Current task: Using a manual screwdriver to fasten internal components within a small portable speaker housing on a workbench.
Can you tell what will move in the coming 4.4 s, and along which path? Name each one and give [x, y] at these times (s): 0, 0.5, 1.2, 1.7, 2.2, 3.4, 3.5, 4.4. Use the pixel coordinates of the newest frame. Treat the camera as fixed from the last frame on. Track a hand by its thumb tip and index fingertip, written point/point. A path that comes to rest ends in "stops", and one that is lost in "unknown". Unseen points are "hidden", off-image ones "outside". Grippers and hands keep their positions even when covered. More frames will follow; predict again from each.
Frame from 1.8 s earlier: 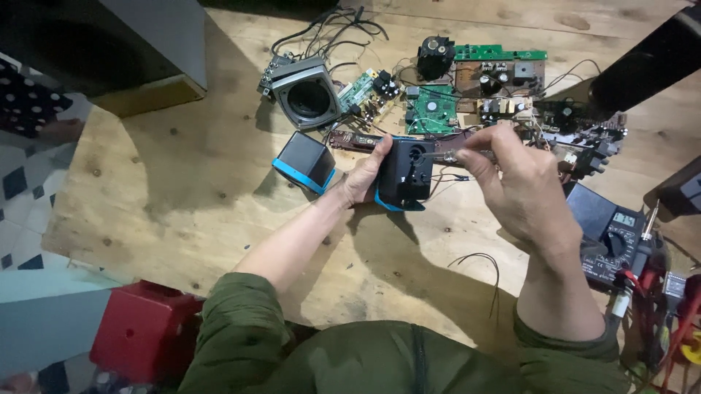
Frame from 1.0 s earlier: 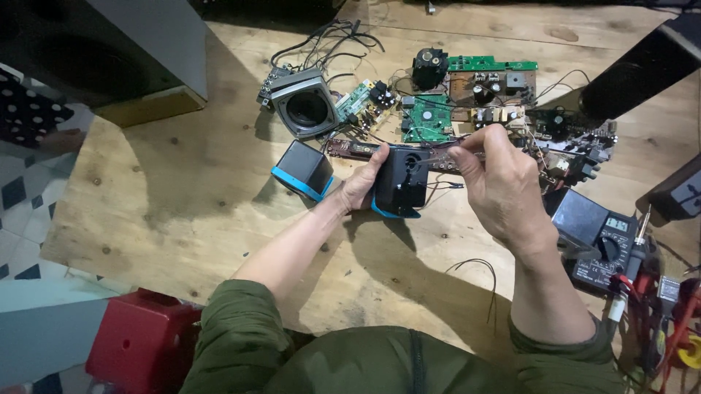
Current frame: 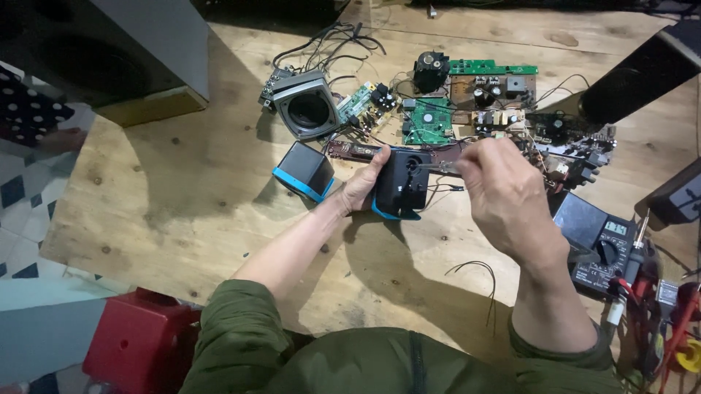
right hand: [456, 166]/[465, 164] [468, 152]/[490, 158] [470, 155]/[492, 162] [460, 168]/[470, 155] [459, 169]/[467, 149] [472, 158]/[471, 154] [471, 160]/[470, 153] [450, 162]/[455, 166]

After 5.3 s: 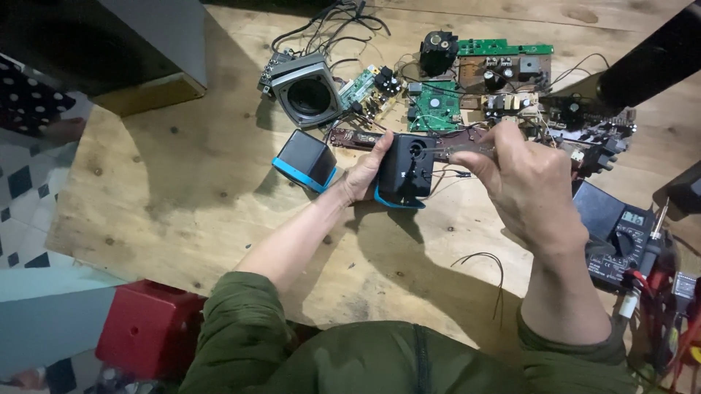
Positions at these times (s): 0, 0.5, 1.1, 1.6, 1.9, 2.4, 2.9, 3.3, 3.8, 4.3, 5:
thin clear-handled screwdriver: [458, 151] [458, 150] [459, 152] [482, 150] [460, 151] stops
right hand: [459, 161]/[486, 146] [462, 151]/[487, 148] [465, 156]/[475, 144] [484, 150]/[493, 135] [467, 152]/[475, 139] [466, 151]/[475, 137] [465, 163]/[464, 141] [468, 153]/[475, 144] [468, 157]/[475, 142] [464, 154]/[474, 144] [467, 148]/[488, 152]

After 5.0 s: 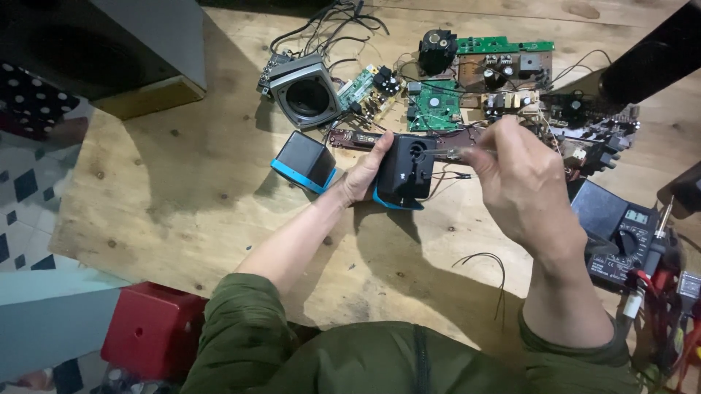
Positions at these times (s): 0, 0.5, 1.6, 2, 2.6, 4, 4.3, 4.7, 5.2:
right hand: [464, 147]/[486, 152] [480, 136]/[516, 156] [463, 162]/[478, 166] [465, 152]/[484, 145] [465, 157]/[478, 154] [466, 169]/[468, 153] [475, 164]/[485, 142] [472, 168]/[473, 154] [465, 172]/[467, 160]

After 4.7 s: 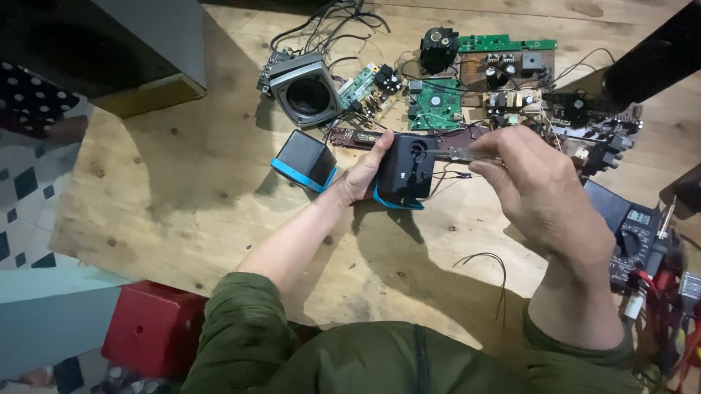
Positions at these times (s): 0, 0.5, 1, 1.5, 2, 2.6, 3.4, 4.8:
right hand: [475, 168]/[476, 153] [468, 171]/[469, 160] [470, 170]/[470, 155] [473, 167]/[472, 155] [462, 164]/[469, 163] [465, 160]/[476, 138] [471, 158]/[479, 152] [466, 156]/[482, 150]

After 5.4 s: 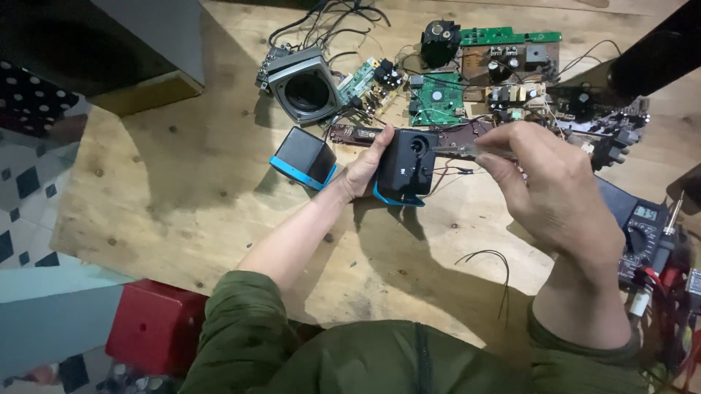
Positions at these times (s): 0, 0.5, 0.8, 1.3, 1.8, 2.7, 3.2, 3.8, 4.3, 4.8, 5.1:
thin clear-handled screwdriver: [464, 150] [462, 150] [462, 150] [461, 149] [449, 153] [453, 153] [454, 153] [458, 152] [460, 151] [453, 154] [460, 152]
right hand: [479, 160]/[481, 145] [473, 158]/[481, 143] [471, 157]/[480, 137] [471, 152]/[483, 138] [463, 157]/[470, 161] [471, 161]/[476, 162] [468, 151]/[499, 166] [465, 155]/[490, 134] [472, 153]/[479, 144] [469, 153]/[488, 160] [470, 156]/[479, 131]

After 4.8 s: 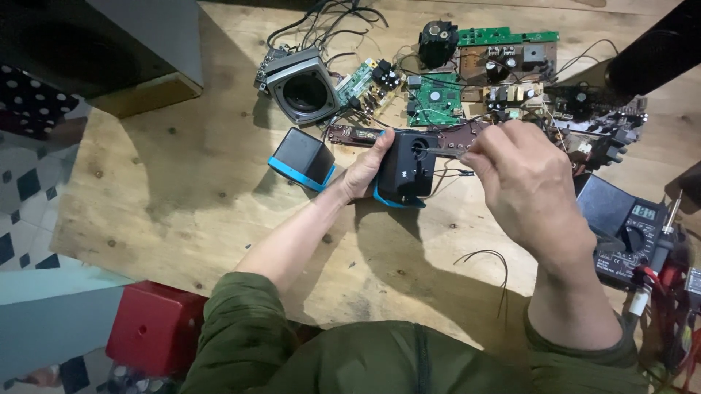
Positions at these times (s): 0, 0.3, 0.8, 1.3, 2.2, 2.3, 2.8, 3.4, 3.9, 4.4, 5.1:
thin clear-handled screwdriver: [451, 153] [457, 151] [455, 142] [452, 146] [450, 152] [449, 151] [452, 146] [452, 146] [451, 144] [467, 146] [458, 146]
right hand: [467, 152]/[486, 159] [468, 155]/[476, 131] [464, 146]/[470, 129] [460, 150]/[462, 131] [456, 154]/[476, 156] [454, 158]/[467, 149] [462, 156]/[466, 141] [466, 151]/[472, 134] [464, 152]/[465, 139] [482, 145]/[492, 134] [470, 148]/[475, 137]

